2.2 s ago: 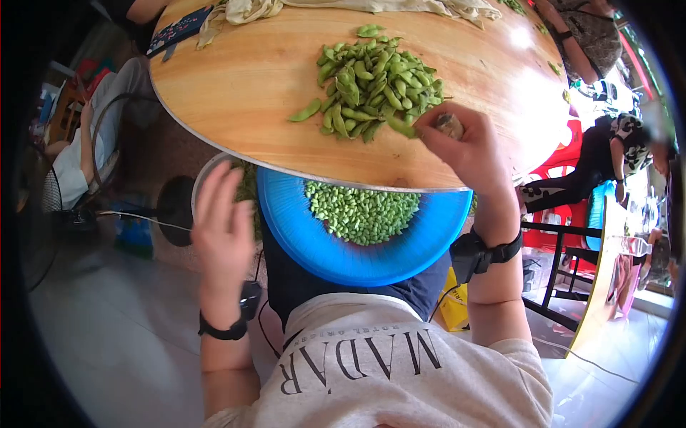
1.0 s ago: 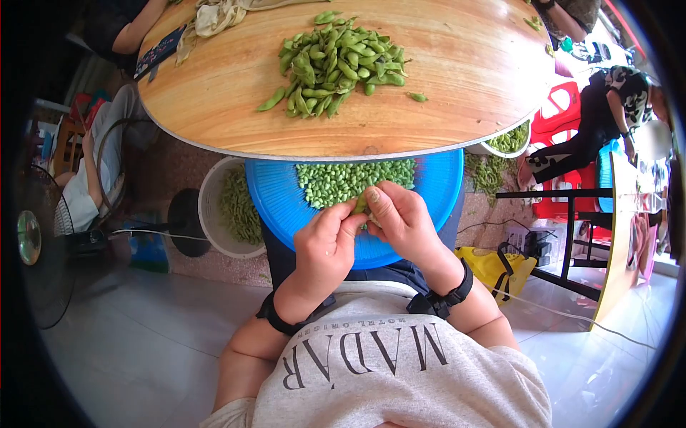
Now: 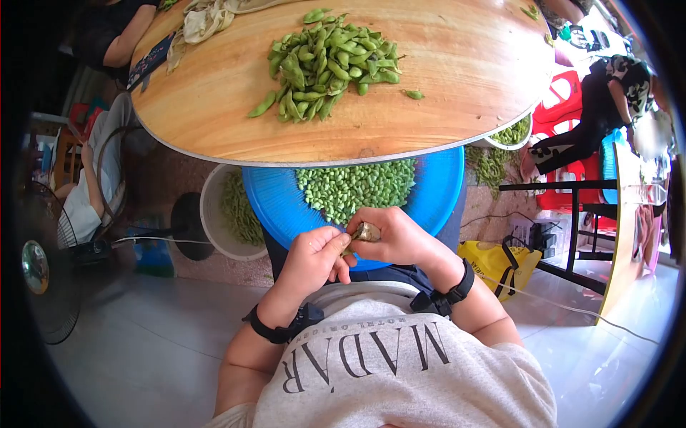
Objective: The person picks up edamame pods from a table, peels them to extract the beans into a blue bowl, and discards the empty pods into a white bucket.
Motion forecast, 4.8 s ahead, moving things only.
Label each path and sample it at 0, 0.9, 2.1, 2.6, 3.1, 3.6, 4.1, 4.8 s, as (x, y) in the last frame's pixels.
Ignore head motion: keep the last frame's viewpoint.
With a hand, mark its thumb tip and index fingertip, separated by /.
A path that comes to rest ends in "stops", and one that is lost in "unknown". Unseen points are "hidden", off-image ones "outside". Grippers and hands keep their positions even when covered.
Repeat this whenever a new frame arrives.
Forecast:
long green edamame pod: hidden (351, 66) (378, 87) stops
green edamame pod: hidden hidden hidden (296, 23) (351, 96) (351, 175) (346, 185) (352, 208)
left hand: (347, 237)/(352, 251) (269, 171)/(267, 149) (341, 80)/(345, 71) (291, 22)/(301, 23) (338, 114)/(342, 101) (346, 192)/(342, 179) (337, 195)/(340, 193) (347, 211)/(351, 219)
right hand: (354, 245)/(354, 234) (368, 70)/(367, 60) (411, 78)/(410, 82) (423, 73)/(403, 82) (416, 91)/(389, 121) (362, 164)/(361, 188) (350, 184)/(355, 199) (359, 216)/(357, 203)

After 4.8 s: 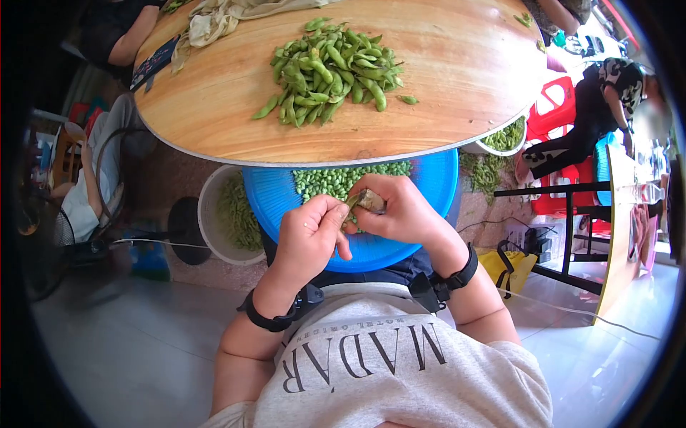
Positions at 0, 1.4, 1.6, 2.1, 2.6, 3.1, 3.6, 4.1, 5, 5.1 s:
green edamame pod: (350, 207) (353, 217) (349, 217) (342, 216) (344, 210) (344, 217) stops
left hand: (346, 209)/(349, 218) (351, 229)/(346, 218) (350, 228)/(343, 216) (345, 223)/(336, 211) (328, 200)/(338, 209) (350, 218)/(355, 217) (347, 222)/(350, 218) (349, 227)/(349, 227) (357, 235)/(351, 236) (359, 232)/(351, 233)
right hand: (357, 215)/(356, 202) (385, 193)/(362, 222) (372, 195)/(359, 222) (356, 199)/(357, 218) (357, 216)/(361, 221) (362, 221)/(363, 207) (368, 215)/(360, 203) (362, 219)/(361, 214) (360, 219)/(359, 216) (356, 216)/(356, 213)

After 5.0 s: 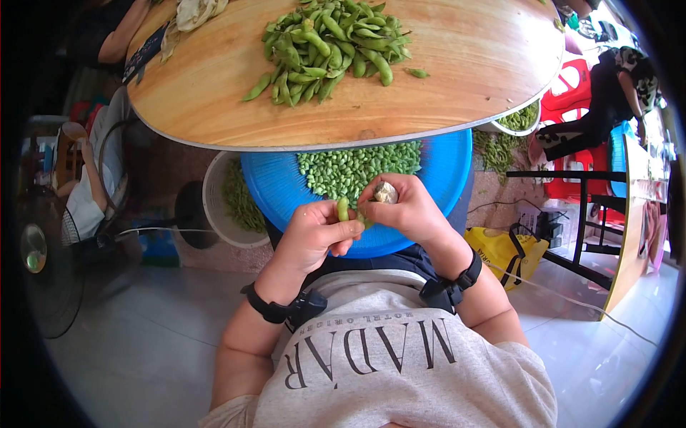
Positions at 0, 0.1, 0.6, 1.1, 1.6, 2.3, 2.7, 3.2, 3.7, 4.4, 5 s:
long green edamame pod: (381, 66) (381, 66) (381, 66) (385, 85) (340, 204) (345, 200) (350, 200) (366, 194) (361, 207) (355, 203) (240, 193)
green edamame pod: (347, 212) (347, 208) (332, 200) (228, 197) hidden hidden hidden hidden hidden hidden hidden
left hand: (361, 224)/(354, 224) (363, 220)/(355, 221) (331, 207)/(329, 206) (242, 204)/(239, 199) (325, 219)/(330, 202) (343, 212)/(336, 198) (345, 194)/(347, 201) (355, 187)/(362, 196) (355, 210)/(358, 208) (354, 196)/(345, 183) (234, 204)/(235, 199)
right hand: (363, 207)/(363, 202) (360, 203)/(360, 199) (392, 155)/(402, 141) (399, 102)/(409, 94) (348, 209)/(348, 197) (350, 186)/(351, 210) (351, 189)/(358, 206) (378, 178)/(377, 203) (371, 207)/(366, 194) (362, 201)/(357, 194) (345, 94)/(357, 85)

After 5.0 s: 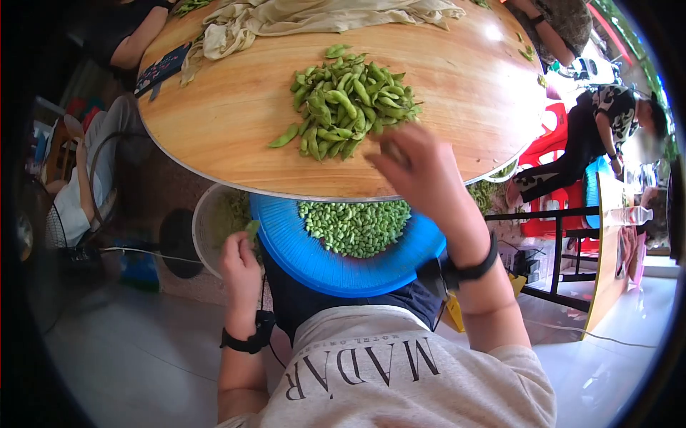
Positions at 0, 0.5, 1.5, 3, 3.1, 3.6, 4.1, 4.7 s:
green edamame pod: hidden (358, 167) (365, 235) (362, 246) (356, 244) (358, 242) (299, 227) hidden
left hand: (246, 241)/(247, 236) (297, 234)/(311, 229) (360, 246)/(358, 238) (357, 250)/(358, 240) (352, 248)/(349, 237) (355, 249)/(358, 234) (287, 233)/(295, 224) (346, 245)/(338, 226)
right hand: (376, 158)/(386, 152) (369, 178)/(365, 159) (374, 223)/(368, 243) (380, 239)/(375, 233) (379, 230)/(381, 222) (368, 250)/(370, 240) (353, 96)/(367, 88) (354, 223)/(348, 225)

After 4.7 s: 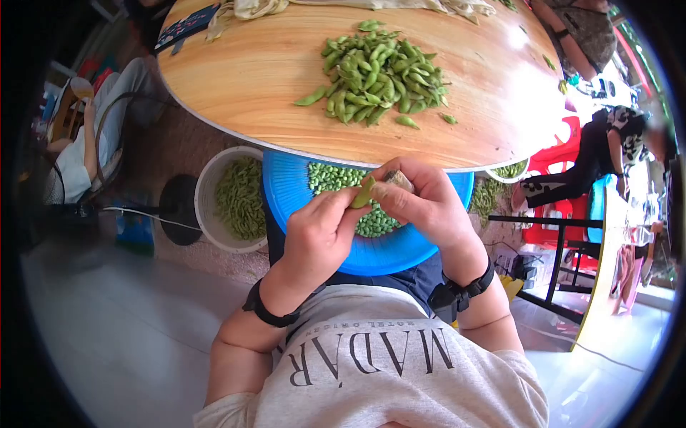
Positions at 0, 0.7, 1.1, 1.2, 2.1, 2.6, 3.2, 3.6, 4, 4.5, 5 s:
green edamame pod: (363, 193) (377, 214) (378, 213) (379, 210) (375, 223) (342, 218) hidden hidden hidden hidden hidden
short green edamame pod: (406, 121) (406, 121) (406, 121) (406, 121) (406, 121) (406, 121) (413, 124) (382, 186) (388, 208) (384, 217) (368, 231)
left hand: (364, 210)/(359, 188) (370, 227)/(367, 225) (377, 228)/(369, 230) (382, 225)/(377, 229) (368, 219)/(372, 238) (331, 224)/(336, 225) (360, 184)/(366, 169) (377, 197)/(379, 182) (382, 218)/(383, 207) (375, 211)/(377, 215) (364, 214)/(366, 223)
right hand: (380, 183)/(371, 187) (389, 206)/(382, 226) (387, 203)/(381, 221) (389, 201)/(383, 218) (377, 235)/(379, 221) (376, 226)/(378, 210) (410, 131)/(412, 118) (400, 173)/(398, 180) (397, 193)/(387, 218) (385, 209)/(386, 222) (373, 232)/(380, 220)

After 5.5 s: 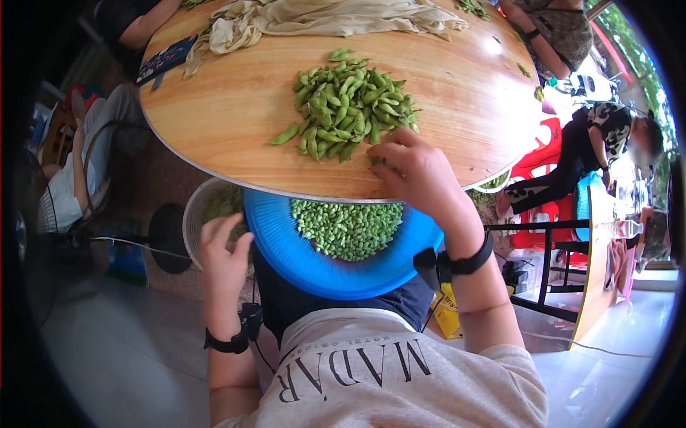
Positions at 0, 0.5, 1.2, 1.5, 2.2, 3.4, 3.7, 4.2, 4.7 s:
short green edamame pod: (377, 162) (360, 232) (357, 254) (356, 253) (356, 248) (378, 227) (274, 218) (235, 206) hidden
short green edamame pod: hidden hidden hidden hidden (378, 141) (378, 141) (378, 141) (384, 150) (326, 250)
left hand: (246, 234)/(238, 214) (358, 238)/(362, 229) (356, 260)/(352, 253) (353, 252)/(353, 248) (349, 242)/(349, 239) (367, 235)/(377, 212) (273, 222)/(270, 213) (234, 215)/(233, 202) (325, 256)/(323, 242)
right hand: (383, 168)/(380, 154) (373, 222)/(370, 224) (361, 240)/(360, 260) (361, 238)/(366, 257) (356, 250)/(370, 236) (380, 233)/(382, 229) (407, 179)/(415, 171) (383, 152)/(391, 149) (329, 245)/(332, 247)

